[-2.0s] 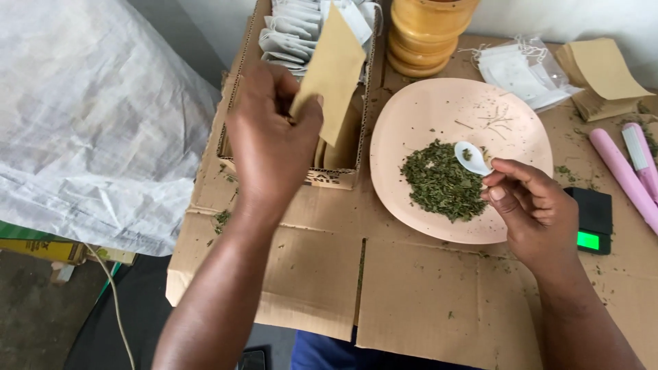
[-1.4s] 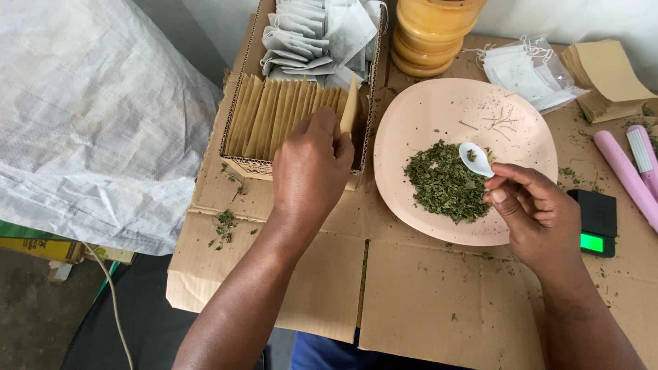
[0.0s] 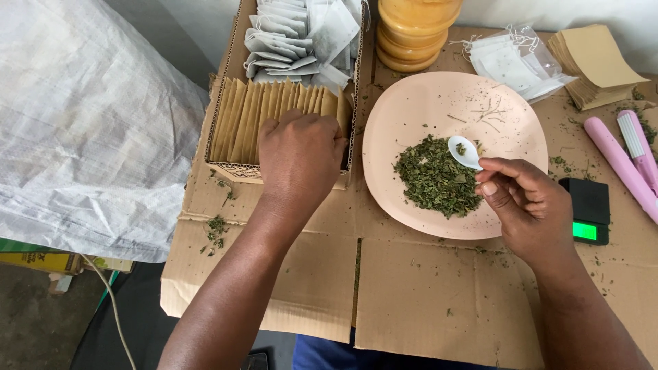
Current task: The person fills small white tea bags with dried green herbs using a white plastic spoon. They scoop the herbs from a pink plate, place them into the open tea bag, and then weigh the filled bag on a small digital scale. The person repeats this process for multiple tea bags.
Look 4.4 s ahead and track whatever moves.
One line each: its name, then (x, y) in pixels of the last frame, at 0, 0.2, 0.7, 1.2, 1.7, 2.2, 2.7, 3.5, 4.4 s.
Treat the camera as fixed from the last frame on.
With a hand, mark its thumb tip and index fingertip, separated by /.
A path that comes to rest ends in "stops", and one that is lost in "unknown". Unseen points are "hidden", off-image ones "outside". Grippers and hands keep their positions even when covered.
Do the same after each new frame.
brown paper sachet: (342, 113) (338, 127) stops
white plastic spoon: (477, 164) (478, 166) (478, 165) (478, 164) (478, 165) (479, 165) (482, 166) (491, 165) (484, 160)
left hand: (333, 135)/(329, 143) (332, 128)/(322, 135) (333, 131)/(320, 125) (331, 129)/(344, 118) (307, 121)/(318, 115) (308, 119)/(314, 109) (319, 110)/(317, 117) (452, 162)/(452, 140) (277, 38)/(285, 37)
right hand: (485, 186)/(481, 164) (485, 186)/(481, 165) (487, 184)/(483, 164) (486, 185)/(482, 165) (485, 185)/(480, 165) (487, 185)/(482, 165) (491, 183)/(486, 163) (498, 177)/(495, 156) (490, 185)/(482, 173)

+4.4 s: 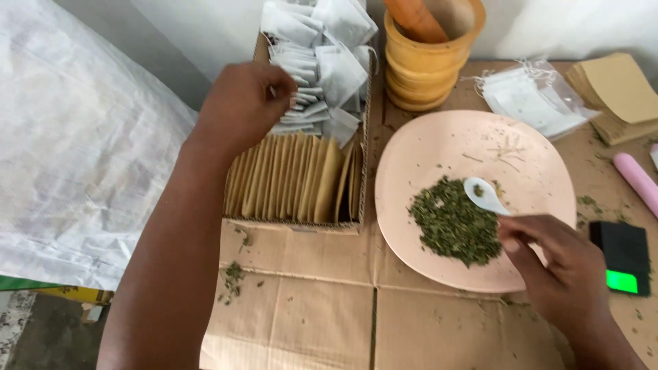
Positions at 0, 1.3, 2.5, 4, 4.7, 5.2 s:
white plastic spoon: (502, 210) (516, 249) (517, 256) stops
left hand: (286, 98)/(294, 95) (291, 145)/(284, 125) (292, 144)/(287, 122) (302, 126)/(298, 126) (287, 128)/(293, 134) (288, 128)/(295, 134)
right hand: (509, 238)/(501, 223) (535, 278)/(527, 295) (542, 283)/(534, 286) (546, 299)/(538, 288) (550, 308)/(543, 280) (543, 292)/(543, 300)

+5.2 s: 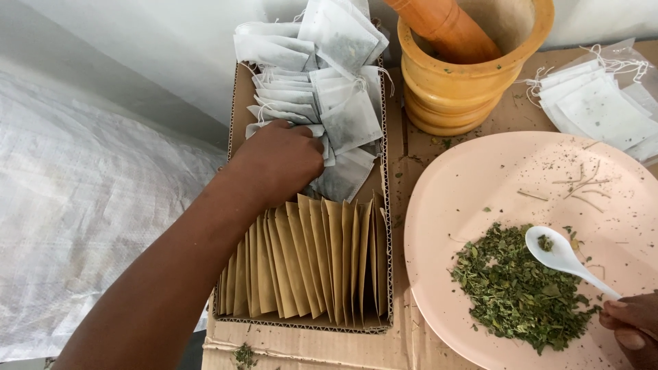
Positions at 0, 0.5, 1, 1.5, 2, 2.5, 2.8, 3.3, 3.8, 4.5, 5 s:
white plastic spoon: (579, 269) (580, 270) (575, 264) (579, 266) (594, 279) (639, 310) outside outside hidden hidden hidden
white drawstring tea bag: hidden (310, 162) (264, 165) (315, 141) (578, 225) (609, 271) (639, 335) (599, 325) (588, 316) (603, 322) (603, 320)
left hand: (288, 167)/(297, 173) (287, 167)/(283, 163) (268, 145)/(259, 157) (315, 116)/(310, 119) (525, 209)/(518, 206) (553, 278)/(540, 266) (604, 315)/(586, 256) (617, 345)/(594, 285) (576, 305)/(564, 279) (576, 309)/(586, 316) (590, 316)/(582, 297)
right hand: (615, 312)/(616, 321) (622, 334)/(616, 297) (629, 314)/(614, 291) (637, 321)/(624, 299) outside outside outside outside (656, 333)/outside outside outside

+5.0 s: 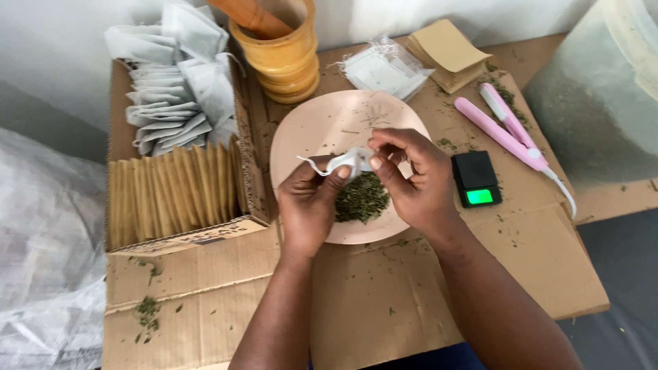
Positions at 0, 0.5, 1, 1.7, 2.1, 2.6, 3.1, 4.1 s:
left hand: (351, 168)/(347, 160) (348, 170)/(340, 167) (348, 172)/(341, 170) (335, 167)/(335, 164) (334, 167)/(334, 163) (332, 165)/(336, 162) (329, 164)/(335, 160) (334, 167)/(341, 162)
right hand: (372, 153)/(374, 129) (514, 163)/(509, 152) (503, 172)/(489, 164) (498, 176)/(484, 156) (497, 174)/(483, 156) (537, 168)/(527, 155) (540, 165)/(540, 145) (529, 166)/(526, 150)

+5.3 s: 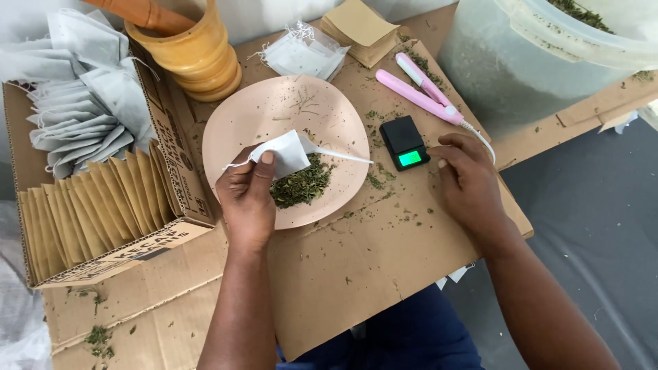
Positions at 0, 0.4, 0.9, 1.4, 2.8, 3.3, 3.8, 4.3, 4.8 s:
white drawstring tea bag: (282, 155) (281, 155) (284, 156) (289, 154) (374, 157) (355, 160) (350, 164) (344, 171) (344, 168)
left hand: (266, 155)/(277, 150) (263, 158)/(274, 154) (267, 153)/(279, 146) (277, 150)/(287, 143) (332, 169)/(333, 150) (335, 165)/(336, 166) (333, 166)/(321, 161) (344, 172)/(339, 166) (357, 187)/(345, 164)
right hand: (445, 157)/(430, 148) (437, 159)/(424, 149) (438, 148)/(425, 132) (309, 159)/(299, 131) (390, 158)/(392, 121) (374, 161)/(378, 126) (366, 165)/(372, 131) (358, 171)/(361, 137) (359, 171)/(362, 137)

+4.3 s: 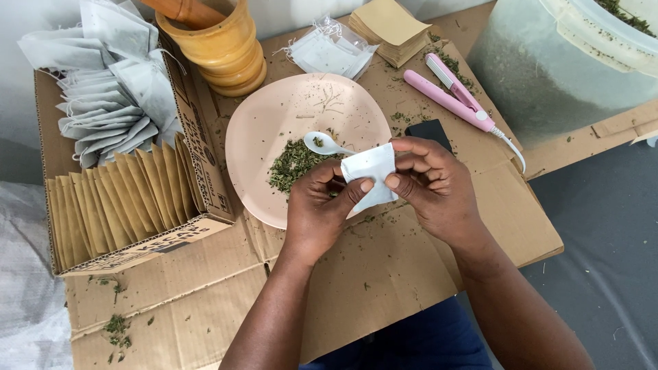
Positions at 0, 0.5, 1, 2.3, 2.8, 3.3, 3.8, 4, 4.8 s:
white drawstring tea bag: (370, 177) (370, 174) (433, 128) stops
left hand: (371, 178)/(365, 171) (384, 195)/(371, 169) (345, 173)/(337, 145) (313, 158)/(309, 141) (292, 154)/(288, 141) (293, 154)/(291, 142) (296, 156)/(296, 144) stops
right hand: (385, 177)/(390, 142) (386, 177)/(390, 142) (448, 130)/(459, 99) (465, 121)/(465, 110) stops

